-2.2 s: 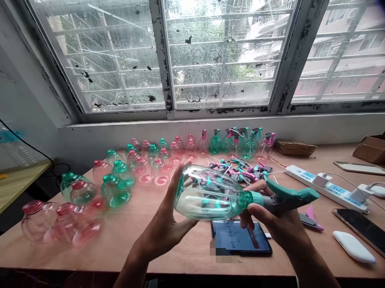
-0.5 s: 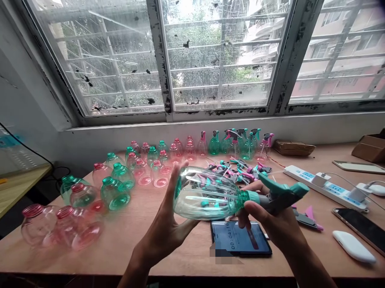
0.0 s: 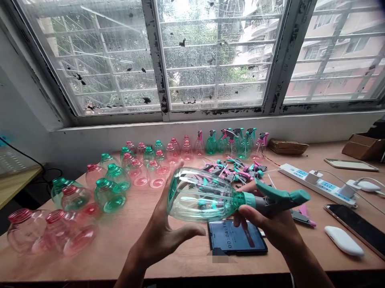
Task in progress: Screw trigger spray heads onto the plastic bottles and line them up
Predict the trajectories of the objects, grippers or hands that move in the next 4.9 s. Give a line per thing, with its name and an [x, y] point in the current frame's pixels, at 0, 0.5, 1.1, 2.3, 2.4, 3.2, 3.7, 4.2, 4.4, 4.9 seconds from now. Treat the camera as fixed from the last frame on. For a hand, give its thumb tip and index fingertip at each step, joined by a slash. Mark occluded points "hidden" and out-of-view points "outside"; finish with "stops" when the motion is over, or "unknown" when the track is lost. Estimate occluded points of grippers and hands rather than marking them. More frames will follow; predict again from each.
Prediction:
green spray bottle with teal trigger head: [219, 197] [216, 195] [214, 194] [217, 199] [220, 202] [220, 201] [230, 206] [228, 204] [230, 205] [235, 209]
left hand: [200, 221]/[177, 167] [201, 220]/[182, 170] [194, 208]/[172, 165] [201, 221]/[187, 180] [203, 226]/[189, 179] [198, 216]/[178, 170] [204, 228]/[175, 169] [202, 223]/[174, 169] [212, 234]/[180, 167] [211, 235]/[172, 170]
right hand: [236, 204]/[240, 198] [237, 202]/[239, 196] [233, 200]/[236, 196] [246, 216]/[244, 219] [254, 222]/[249, 221] [241, 213]/[250, 209] [260, 215]/[258, 206] [254, 220]/[252, 213] [251, 225]/[259, 220] [259, 226]/[263, 211]

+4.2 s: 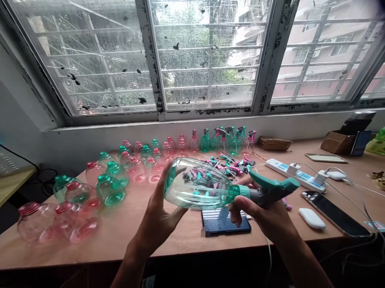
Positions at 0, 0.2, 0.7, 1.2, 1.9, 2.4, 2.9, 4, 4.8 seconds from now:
green spray bottle with teal trigger head: [214, 186] [215, 187] [219, 189] [220, 190] [217, 187] [212, 186] [211, 182] [225, 178] [214, 185]
left hand: [194, 204]/[170, 161] [201, 209]/[176, 160] [201, 212]/[169, 161] [203, 217]/[173, 163] [193, 201]/[170, 163] [197, 206]/[171, 162] [198, 197]/[178, 162] [192, 194]/[184, 179] [185, 191]/[183, 183]
right hand: [232, 196]/[233, 192] [230, 200]/[238, 198] [236, 199]/[241, 191] [237, 198]/[241, 194] [235, 193]/[237, 189] [230, 194]/[233, 188] [224, 194]/[232, 187] [239, 185]/[241, 180] [223, 196]/[228, 190]

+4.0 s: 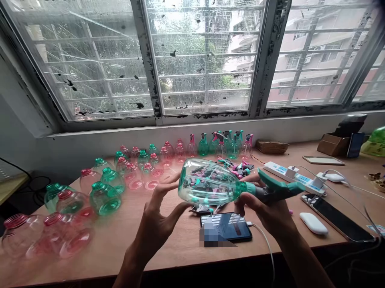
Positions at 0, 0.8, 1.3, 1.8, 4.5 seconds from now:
green spray bottle with teal trigger head: [224, 185] [213, 192] [219, 200] [209, 214] [256, 217]
left hand: [190, 202]/[182, 186] [183, 199]/[181, 190] unknown
right hand: [239, 192]/[241, 186] [223, 203]/[228, 197] [230, 208]/[235, 201] [221, 228]/[228, 213] [280, 226]/[285, 209]

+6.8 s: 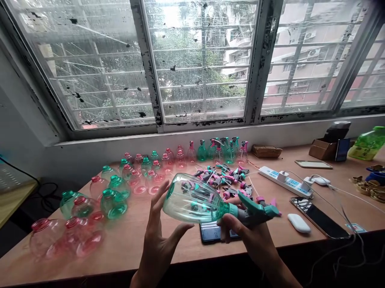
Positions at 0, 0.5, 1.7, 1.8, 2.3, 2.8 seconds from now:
left hand: [187, 218]/[171, 192] [183, 218]/[172, 194] [182, 222]/[167, 197] [177, 220]/[165, 197] [183, 220]/[172, 198] [183, 220]/[171, 197]
right hand: [224, 213]/[225, 210] [227, 212]/[228, 207] [223, 220]/[229, 210] [219, 227]/[227, 213] [222, 219]/[231, 213] [221, 219]/[226, 209]

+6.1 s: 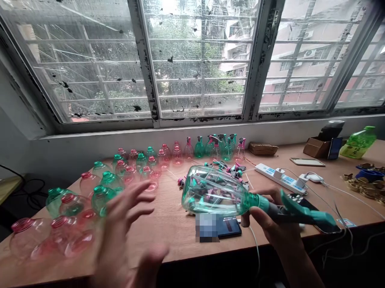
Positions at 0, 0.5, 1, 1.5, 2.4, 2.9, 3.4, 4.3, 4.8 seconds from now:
green spray bottle with teal trigger head: [232, 196] [215, 203] [205, 194] [206, 194] [205, 194] [207, 195] [202, 175] [202, 151] [202, 151]
right hand: [248, 206]/[251, 199] [231, 206]/[234, 200] [221, 200]/[222, 204] [224, 190]/[225, 205] [220, 198]/[222, 206] [216, 204]/[217, 203] [215, 172]/[216, 183] [206, 147]/[207, 144] [208, 146]/[210, 141]

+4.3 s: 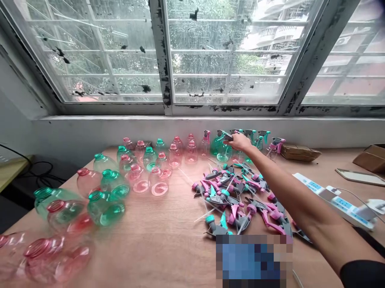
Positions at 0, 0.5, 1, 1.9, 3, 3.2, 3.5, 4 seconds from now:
clear pink plastic bottle: [158, 182] [158, 182] [158, 182] [173, 224] [201, 245] [208, 244] [209, 244] [210, 258]
pink and grey trigger spray head: hidden hidden hidden hidden [376, 222] [372, 222] [364, 221] outside
right hand: [227, 143]/[229, 140] [231, 143]/[233, 136] [269, 234]/[264, 209] [235, 215]/[228, 202] [332, 251]/outside unknown

